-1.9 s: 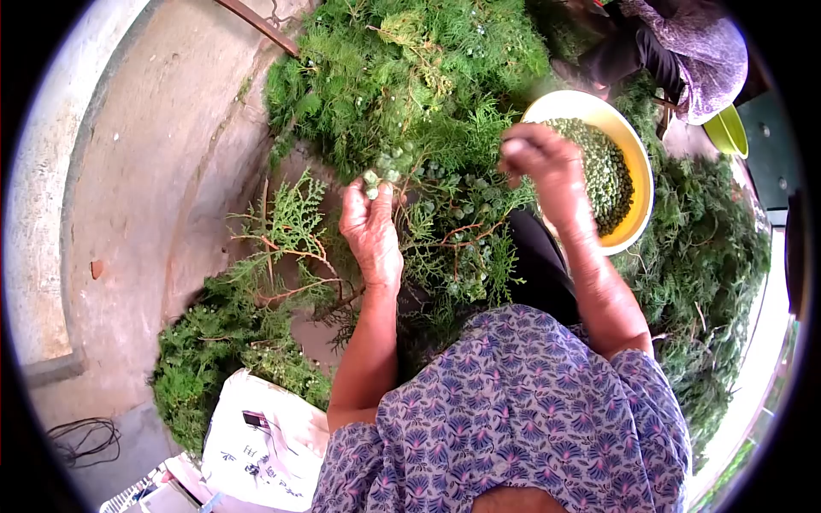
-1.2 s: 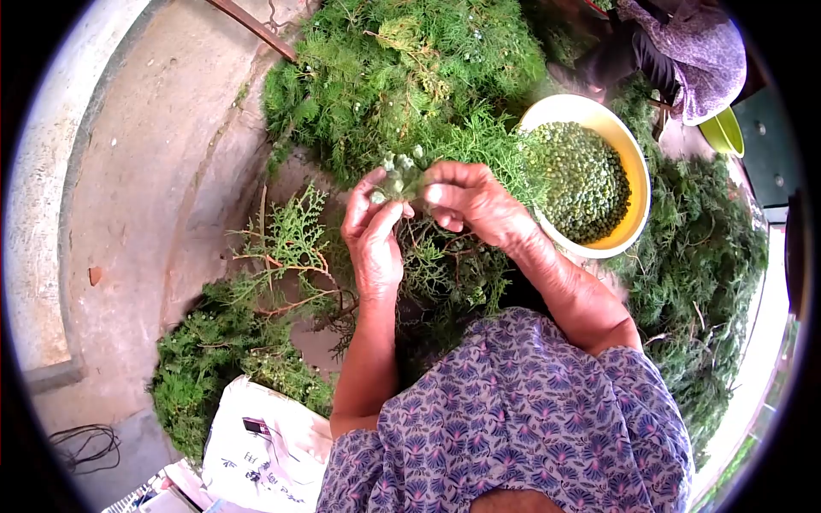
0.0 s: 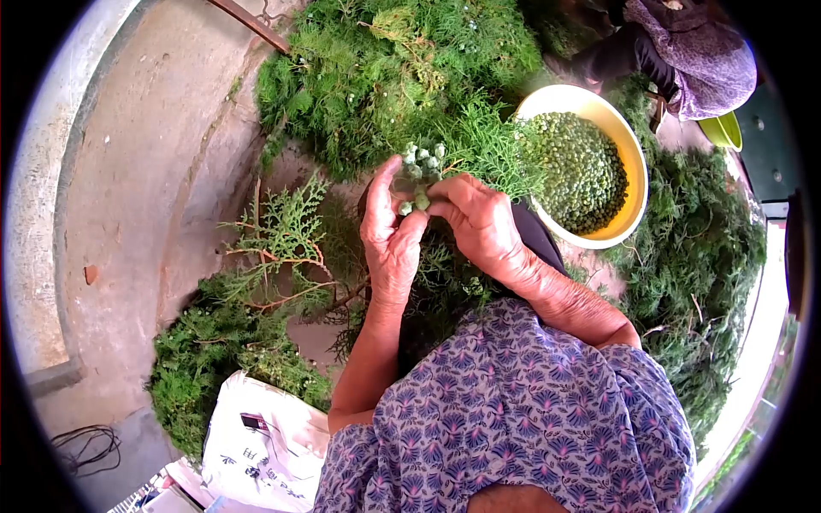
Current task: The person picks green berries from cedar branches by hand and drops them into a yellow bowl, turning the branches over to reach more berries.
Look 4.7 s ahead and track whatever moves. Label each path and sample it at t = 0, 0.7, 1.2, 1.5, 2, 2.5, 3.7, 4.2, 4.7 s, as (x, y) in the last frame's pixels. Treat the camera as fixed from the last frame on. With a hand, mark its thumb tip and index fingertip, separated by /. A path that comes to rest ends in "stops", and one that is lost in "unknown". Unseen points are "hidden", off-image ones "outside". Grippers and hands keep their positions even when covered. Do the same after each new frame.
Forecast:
cedar branch with green berries: (413, 233) (421, 226) (422, 233) (422, 234) (426, 235) stops
handful of green cedar berries: (413, 204) (412, 206) (422, 206) (470, 178) (466, 197) (463, 217) hidden hidden hidden
handful of green cedar berries: (423, 160) (428, 152) (431, 162) (428, 161) (434, 163) (444, 170) (433, 166) (412, 167) (416, 180)
left hand: (420, 214)/(399, 160) (429, 202)/(394, 158) (433, 216)/(414, 159) (425, 211)/(399, 161) (432, 206)/(396, 162) (441, 213)/(413, 168) (433, 194)/(424, 187) (425, 200)/(419, 198) (427, 207)/(423, 205)
right hand: (436, 208)/(437, 192) (425, 207)/(420, 193) (441, 205)/(433, 198) (459, 186)/(460, 177) (434, 210)/(435, 194) (449, 238)/(448, 231) (549, 149)/(540, 136) (429, 192)/(442, 161) (441, 199)/(441, 186)

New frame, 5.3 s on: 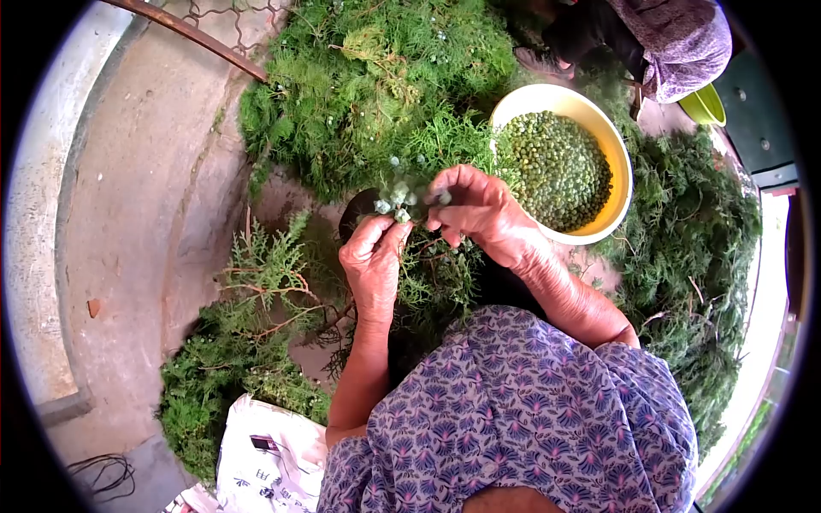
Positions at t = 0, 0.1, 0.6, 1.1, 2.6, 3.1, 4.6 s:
cedar branch with green berries: (405, 256) (408, 255) (415, 259) (414, 260) (411, 239) (412, 247) (408, 245)
handful of green cedar berries: (399, 201) (401, 206) (416, 200) (415, 203) (474, 155) hidden (545, 148)
left hand: (405, 225)/(402, 222) (405, 226)/(402, 223) (415, 230)/(408, 223) (411, 220)/(413, 210) (418, 198)/(416, 188) (426, 203)/(424, 191) (398, 190)/(398, 194)
right hand: (436, 210)/(434, 191) (417, 229)/(424, 204) (459, 198)/(450, 182) (410, 228)/(418, 199) (483, 141)/(474, 141) (429, 172)/(427, 188) (543, 124)/(537, 117)

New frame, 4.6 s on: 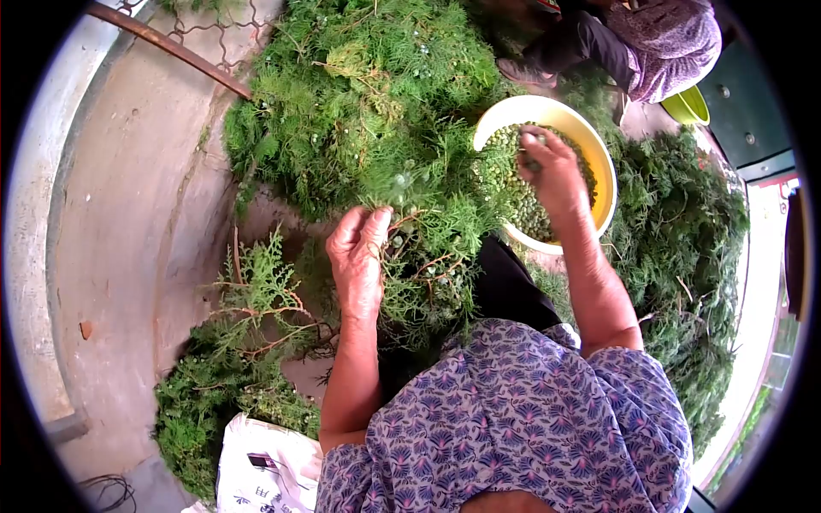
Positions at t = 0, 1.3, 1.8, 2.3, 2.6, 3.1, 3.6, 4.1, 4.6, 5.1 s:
cedar branch with green berries: (398, 264) (388, 267) (396, 258) (375, 270) (371, 273) (373, 276) (384, 273) (383, 278) (377, 277) (366, 272)
handful of green cedar berries: hidden hidden hidden (385, 216) (379, 230) (390, 210) (403, 185) (401, 181) (400, 178) (395, 195)
left hand: (386, 211)/(386, 214) (371, 220)/(366, 224) (364, 221)/(367, 218) (346, 218)/(349, 218) (345, 219)/(348, 216) (367, 227)/(365, 219) (395, 241)/(389, 234) (396, 242)/(395, 241) (374, 227)/(374, 227) (332, 217)/(336, 213)
right hand: (527, 138)/(521, 132) (368, 214)/(370, 207) (377, 213)/(378, 200) (393, 206)/(374, 185) (371, 202)/(364, 203) (404, 188)/(400, 177) (414, 173)/(406, 170) (388, 227)/(370, 212) (383, 183)/(383, 176) (369, 225)/(368, 214)

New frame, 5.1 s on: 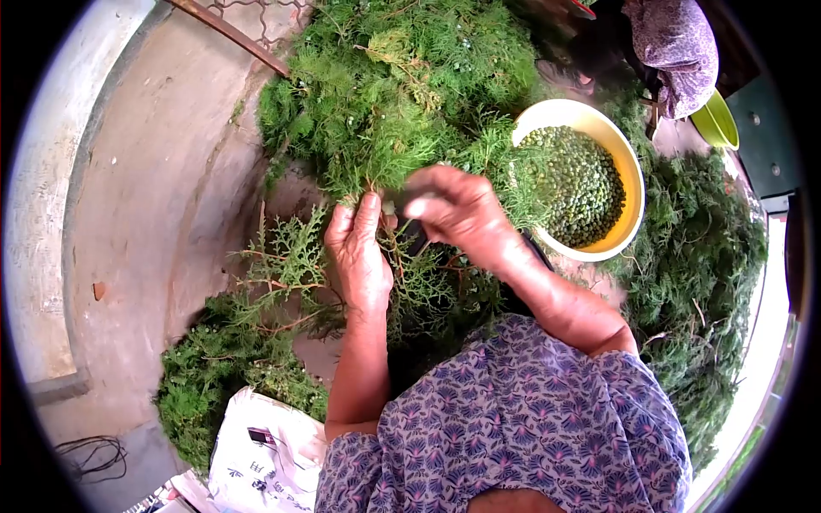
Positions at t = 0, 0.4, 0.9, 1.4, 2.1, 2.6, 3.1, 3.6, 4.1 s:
cedar branch with green berries: (398, 254) (401, 253) (408, 253) (411, 254) (414, 266) (412, 261) (409, 253) (424, 248) (432, 244)
handful of green cedar berries: hidden hidden hidden (441, 189) (444, 178) (440, 176) (454, 181) (467, 186) (479, 182)
left hand: (369, 196)/(373, 192) (360, 190)/(367, 182) (416, 212)/(408, 203) (366, 217)/(357, 209) (382, 225)/(376, 223) (406, 228)/(395, 219) (416, 222)/(406, 212) (463, 222)/(449, 220) (468, 213)/(455, 207)
right hand: (408, 206)/(407, 195) (431, 161)/(422, 168) (411, 184)/(404, 183) (594, 153)/(594, 138) (472, 211)/(465, 201) (437, 223)/(443, 210) (433, 179)/(440, 159) (492, 182)/(495, 175) (512, 163)/(508, 170)

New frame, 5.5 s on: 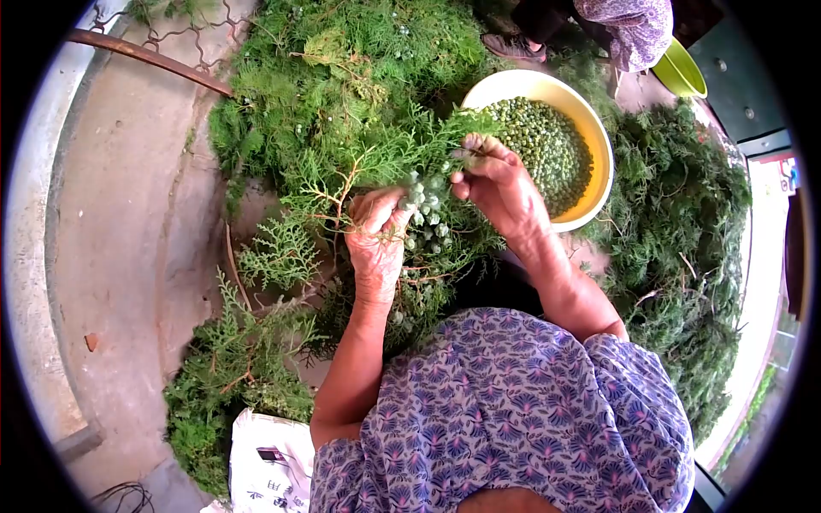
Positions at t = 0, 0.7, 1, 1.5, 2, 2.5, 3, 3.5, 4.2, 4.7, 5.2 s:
handful of green cedar berries: (454, 164) (435, 172) (408, 200) (417, 195) hidden hidden hidden hidden hidden hidden hidden
handful of green cedar berries: hidden hidden hidden hidden (421, 207) (417, 209) (413, 208) (413, 214) (410, 209) (415, 214) (452, 158)
left hand: (410, 206)/(403, 190) (414, 208)/(409, 196) (416, 205)/(411, 193) (419, 208)/(406, 200) (388, 202)/(397, 203) (392, 206)/(395, 201) (398, 222)/(390, 194) (399, 226)/(390, 191) (404, 216)/(396, 197) (406, 218)/(397, 201) (403, 210)/(396, 195)
right hand: (477, 140)/(471, 141) (438, 174)/(427, 163) (411, 194)/(405, 189) (414, 210)/(407, 191) (552, 147)/(547, 133) (451, 184)/(449, 159) (442, 185)/(432, 166) (444, 187)/(423, 179) (452, 164)/(443, 153) (416, 197)/(409, 179) (447, 166)/(443, 159)

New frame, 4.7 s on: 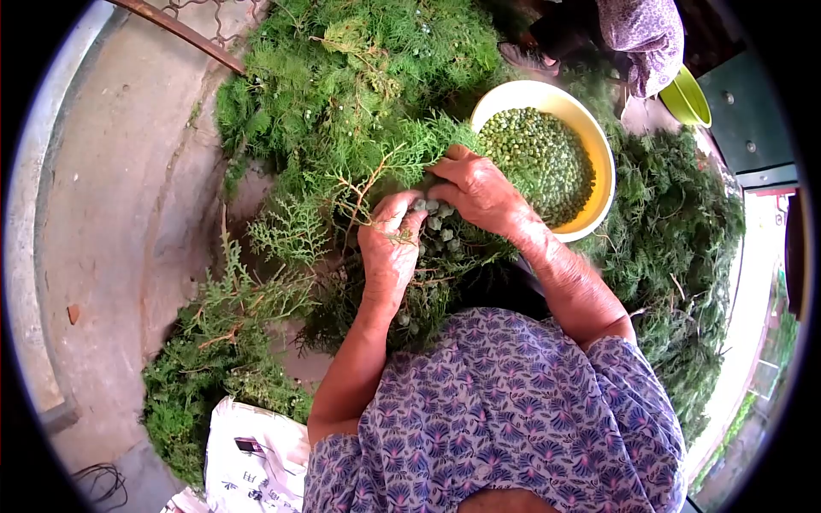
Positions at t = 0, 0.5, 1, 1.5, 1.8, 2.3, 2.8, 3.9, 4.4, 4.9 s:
handful of green cedar berries: (432, 208) (483, 155) (420, 196) (429, 190) (433, 187) (542, 147) hidden hidden hidden hidden
handful of green cedar berries: hidden hidden hidden hidden hidden hidden hidden (438, 176) (470, 147) hidden
left hand: (423, 210)/(416, 193) (421, 203)/(415, 187) (418, 206)/(404, 176) (428, 205)/(404, 176) (428, 206)/(414, 183) (419, 211)/(418, 194) (421, 200)/(446, 185) (432, 181)/(433, 168) (426, 176)/(431, 179) (420, 176)/(424, 171)
right hand: (435, 191)/(430, 172) (478, 161)/(472, 155) (429, 219)/(420, 181) (431, 200)/(425, 184) (440, 187)/(434, 187) (563, 135)/(542, 130) (582, 169)/(587, 159) (438, 189)/(427, 165) (481, 132)/(473, 135) (443, 208)/(439, 188)

